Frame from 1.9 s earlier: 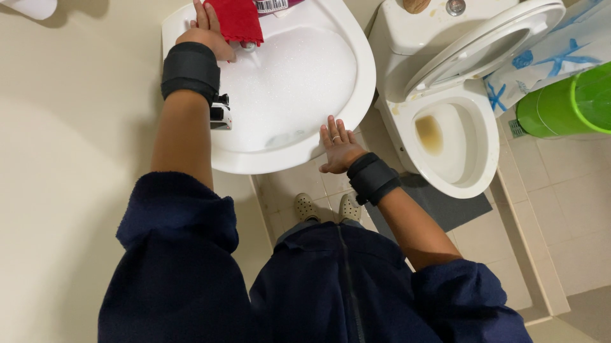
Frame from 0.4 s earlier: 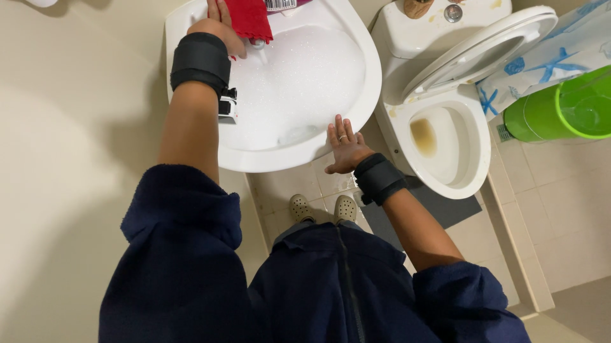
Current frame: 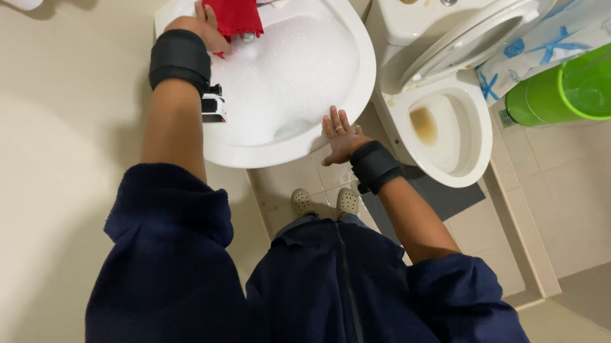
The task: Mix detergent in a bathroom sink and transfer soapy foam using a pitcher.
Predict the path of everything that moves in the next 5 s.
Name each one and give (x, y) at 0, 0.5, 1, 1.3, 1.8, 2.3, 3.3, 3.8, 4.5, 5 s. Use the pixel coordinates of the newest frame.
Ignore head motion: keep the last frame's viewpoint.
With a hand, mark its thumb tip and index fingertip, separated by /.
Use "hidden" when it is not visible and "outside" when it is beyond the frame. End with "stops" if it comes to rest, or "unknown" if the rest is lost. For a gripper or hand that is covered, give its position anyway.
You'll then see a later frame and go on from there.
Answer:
clear plastic pitcher: hidden hidden hidden hidden hidden hidden (572, 121) (572, 121) (572, 121) (585, 113)
left hand: (239, 32)/(218, 6) (243, 94)/(231, 107) (275, 197)/(266, 189) (287, 234)/(280, 226) (287, 260)/(282, 257) (437, 229)/(428, 223) outside/(603, 134) (595, 127)/(589, 117) (607, 120)/(600, 106) (609, 117)/(601, 108)
right hand: (324, 168)/(326, 119) (325, 168)/(323, 118) (339, 178)/(330, 127) (386, 205)/(387, 187) (444, 326)/(447, 320) outside/(529, 338) outside outside/(609, 144) (594, 119)/(594, 113) (607, 109)/(606, 109)

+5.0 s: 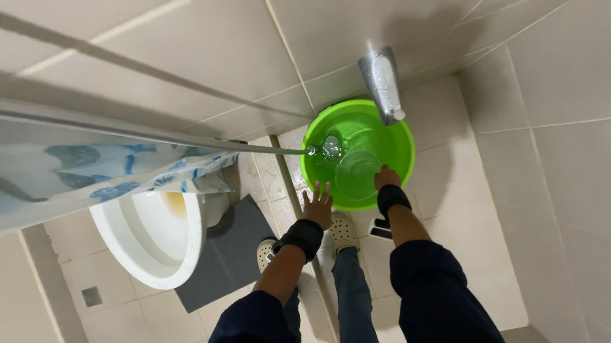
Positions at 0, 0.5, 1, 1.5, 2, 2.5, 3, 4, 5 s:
clear plastic pitcher: (359, 174) (369, 222) (338, 231) (322, 223) (380, 196) (401, 164) (350, 215) (284, 166) (1, 205)
left hand: (329, 216)/(331, 194) (345, 241)/(331, 207) (325, 264)/(316, 251) (324, 249)/(332, 253) (370, 267)/(341, 231) (381, 261)/(367, 225) (329, 277)/(319, 261) (163, 333)/(165, 327) outside
right hand: (379, 175)/(385, 171) (394, 208)/(387, 196) (361, 248)/(359, 212) (369, 288)/(362, 261) (392, 238)/(397, 222) (416, 208)/(417, 190) (387, 235)/(384, 233) (269, 196)/(277, 193) outside/(19, 228)

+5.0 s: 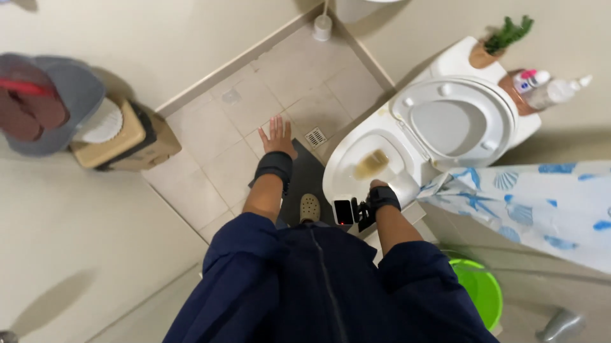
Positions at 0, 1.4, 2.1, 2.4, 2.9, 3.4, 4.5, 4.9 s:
clear plastic pitcher: (399, 188) outside outside outside outside outside hidden hidden
left hand: (289, 152)/(284, 121) (294, 2)/outside outside outside outside outside outside outside
right hand: (375, 185)/(378, 193) outside outside outside outside outside outside outside

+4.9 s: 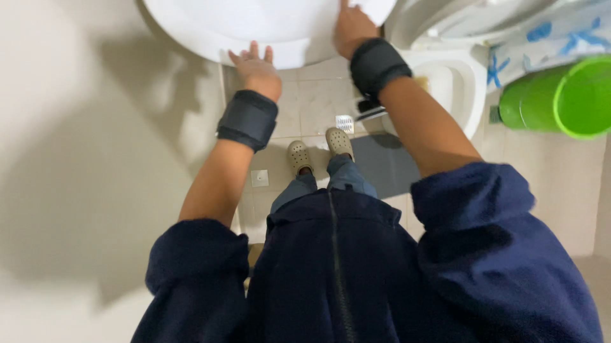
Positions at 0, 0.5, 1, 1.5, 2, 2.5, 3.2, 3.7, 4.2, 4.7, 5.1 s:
clear plastic pitcher: hidden outside (381, 18) (520, 41) (599, 47) (609, 59) (599, 58) (585, 43) (570, 41) (578, 58) (558, 66)
white toilet lid and seat: (477, 19) (477, 19) (477, 19) (467, 34) (456, 48) (446, 62) (448, 93) (446, 92) (430, 93) (418, 79) (442, 116)
left hand: (270, 71)/(267, 44) (268, 80)/(276, 49) (283, 80)/(277, 52) (412, 84)/(437, 44) (456, 100)/(463, 54) (469, 68)/(489, 25) (457, 87)/(471, 83) (460, 125)/(470, 117) (433, 149)/(441, 149) (422, 144)/(428, 139) (434, 114)/(434, 105)
right hand: (341, 20)/(345, 3) (318, 24)/(318, 27) (419, 40)/(399, 40) (537, 78)/(523, 63) (597, 99)/(594, 83) (582, 129)/(586, 115) (566, 126)/(567, 113) (557, 106)/(554, 97) (561, 96)/(548, 93) (578, 120)/(567, 113) (553, 120)/(543, 113)

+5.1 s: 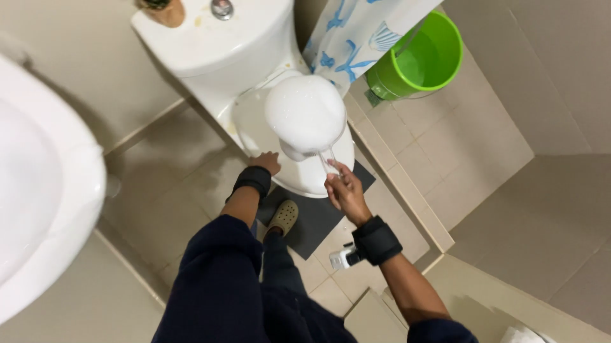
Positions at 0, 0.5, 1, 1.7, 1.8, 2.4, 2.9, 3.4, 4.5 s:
clear plastic pitcher: (305, 116) (276, 92) (263, 71) outside outside outside (336, 2) (327, 4) (352, 67)
small potted plant: (164, 10) (164, 10) (164, 10) (164, 10) (164, 10) (164, 10) outside outside (315, 130)
left hand: (277, 164)/(276, 150) (276, 127)/(277, 134) (290, 110)/(291, 116) (225, 86)/(213, 79) (224, 89)/(198, 81) (237, 2)/outside outside outside (324, 145)/(302, 129)
right hand: (330, 173)/(328, 159) (299, 154)/(297, 141) (288, 126)/(286, 119) (353, 25)/(353, 33) (356, 24)/(357, 30) (361, 50)/(355, 44) (366, 61)/(360, 55) (364, 60)/(358, 54) (402, 111)/(393, 102)

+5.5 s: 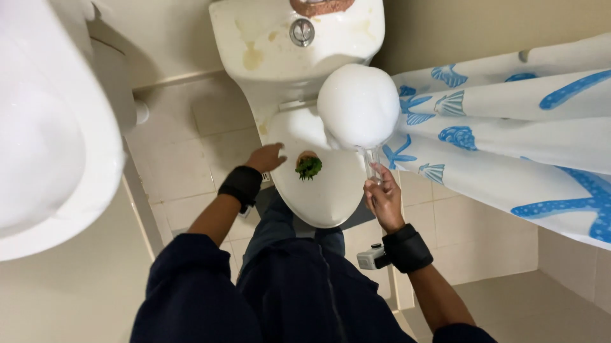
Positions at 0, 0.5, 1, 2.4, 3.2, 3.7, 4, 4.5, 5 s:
clear plastic pitcher: (358, 107) (377, 78) (389, 68) (361, 88) (337, 78) (297, 22) outside outside outside
woven basket of toiletry bottles: (321, 6) outside outside (281, 108) (255, 99) stops
left hand: (286, 158)/(282, 145) (318, 23)/(327, 8) (321, 16)/(325, 10) (290, 146)/(290, 136) (286, 143)/(290, 143) (305, 112)/(313, 114) (306, 49)/(326, 53) (296, 15)/(309, 26) outside
right hand: (368, 181)/(370, 164) (370, 163)/(376, 144) (378, 152)/(383, 132) (357, 173)/(365, 152) (339, 169)/(347, 146) (321, 137)/(323, 110) (314, 95)/(316, 69) (301, 62)/(303, 38) outside

